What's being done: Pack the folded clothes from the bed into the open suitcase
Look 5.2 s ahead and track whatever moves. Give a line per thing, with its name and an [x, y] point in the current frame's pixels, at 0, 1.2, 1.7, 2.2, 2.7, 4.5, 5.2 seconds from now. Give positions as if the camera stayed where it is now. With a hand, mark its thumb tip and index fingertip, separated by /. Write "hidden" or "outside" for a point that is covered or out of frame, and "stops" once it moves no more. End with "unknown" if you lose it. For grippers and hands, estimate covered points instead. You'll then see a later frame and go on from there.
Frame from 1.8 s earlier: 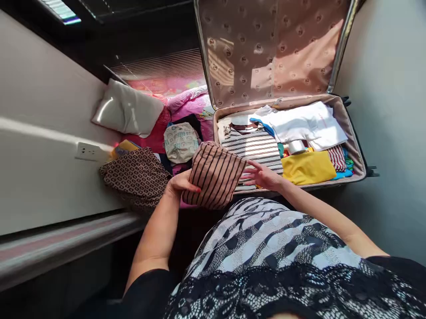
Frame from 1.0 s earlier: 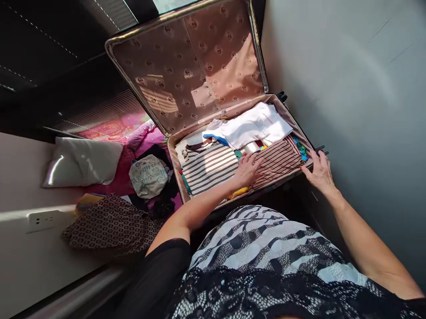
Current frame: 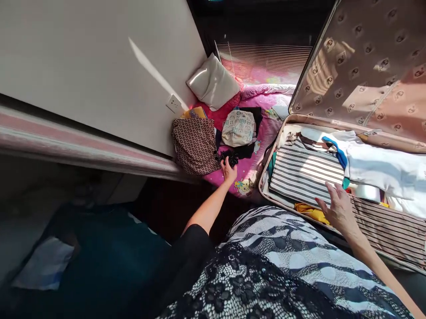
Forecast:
black tangled cord bundle: [228, 159] [305, 128] [301, 127] stops
cream printed cloth bag: [238, 128] [238, 128] [237, 127] [234, 115] [288, 122] [347, 153] [347, 153]
left hand: [235, 166]/[232, 157] [295, 142]/[301, 128] [251, 140]/[243, 132] [235, 108]/[235, 112] [249, 104]/[253, 106] [255, 145]/[247, 127] [225, 123]/[225, 119]
right hand: [317, 196]/[324, 182] [317, 215]/[319, 207] [311, 212]/[313, 206] [305, 198]/[307, 193] [310, 190]/[299, 167] [336, 201]/[342, 188] [310, 178]/[313, 168]

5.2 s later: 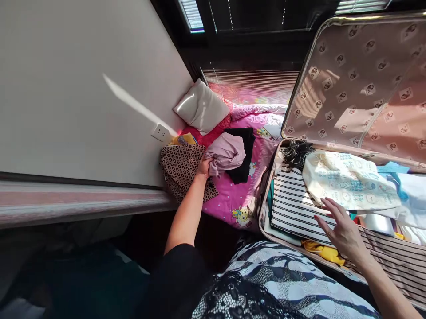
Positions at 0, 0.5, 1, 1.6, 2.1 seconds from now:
lilac garment: [225, 152] [299, 225] outside [415, 217] outside
left hand: [215, 153]/[215, 148] [283, 197]/[286, 187] unknown
right hand: [315, 214]/[316, 199] [320, 264]/[292, 203] outside [409, 226]/outside outside

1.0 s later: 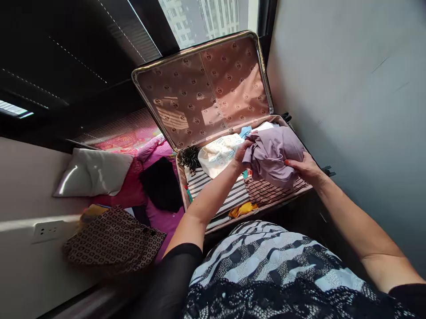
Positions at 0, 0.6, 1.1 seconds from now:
right hand: [281, 161]/[279, 149] [276, 157]/[280, 139] [285, 134]/[280, 134]

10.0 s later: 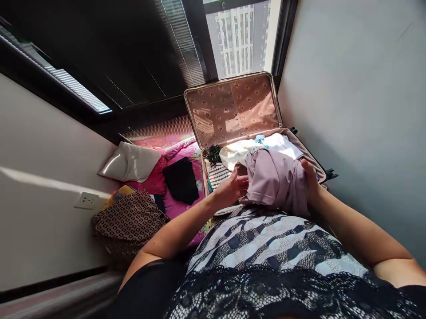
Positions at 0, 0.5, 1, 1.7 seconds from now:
lilac garment: [276, 182] [292, 120] [287, 152] [287, 152]
left hand: [242, 169]/[253, 179] [291, 125]/[288, 122] unknown
right hand: [296, 159]/[272, 162] [298, 112]/[286, 121] [297, 164]/[298, 159] [280, 148]/[283, 143]

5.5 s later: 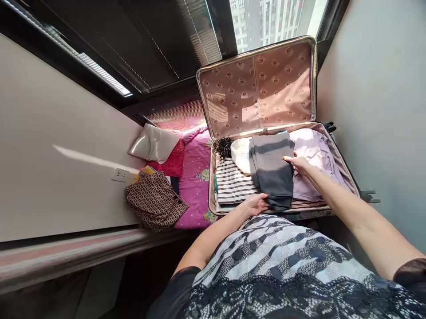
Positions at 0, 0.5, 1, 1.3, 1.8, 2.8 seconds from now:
black folded garment: [272, 168] [270, 165] [234, 172] stops
left hand: [272, 194]/[269, 196] [271, 186]/[266, 183] [236, 201]/[234, 199] [242, 199]/[233, 180] [230, 191]/[228, 177] [243, 194]/[242, 178]
right hand: [279, 155]/[281, 150] [271, 151]/[272, 138] unknown

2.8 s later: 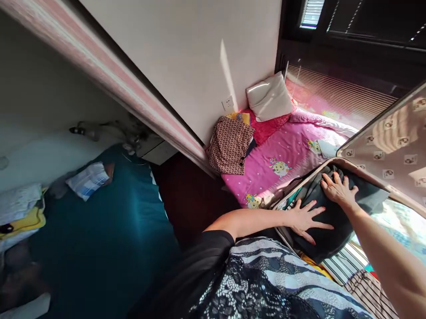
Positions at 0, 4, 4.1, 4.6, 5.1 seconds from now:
black folded garment: [329, 211] [423, 285] stops
white and navy jacket: [251, 146] [367, 248] [363, 244] [367, 240] [371, 256]
left hand: [314, 244]/[330, 230] [351, 246]/[351, 249] [336, 239]/[339, 242] [354, 254]/[361, 224] [343, 246]/[352, 223]
right hand: [322, 182]/[322, 176] [357, 305]/[372, 276] [349, 304]/[364, 278] [382, 285]/[402, 276] [398, 315]/[421, 307]

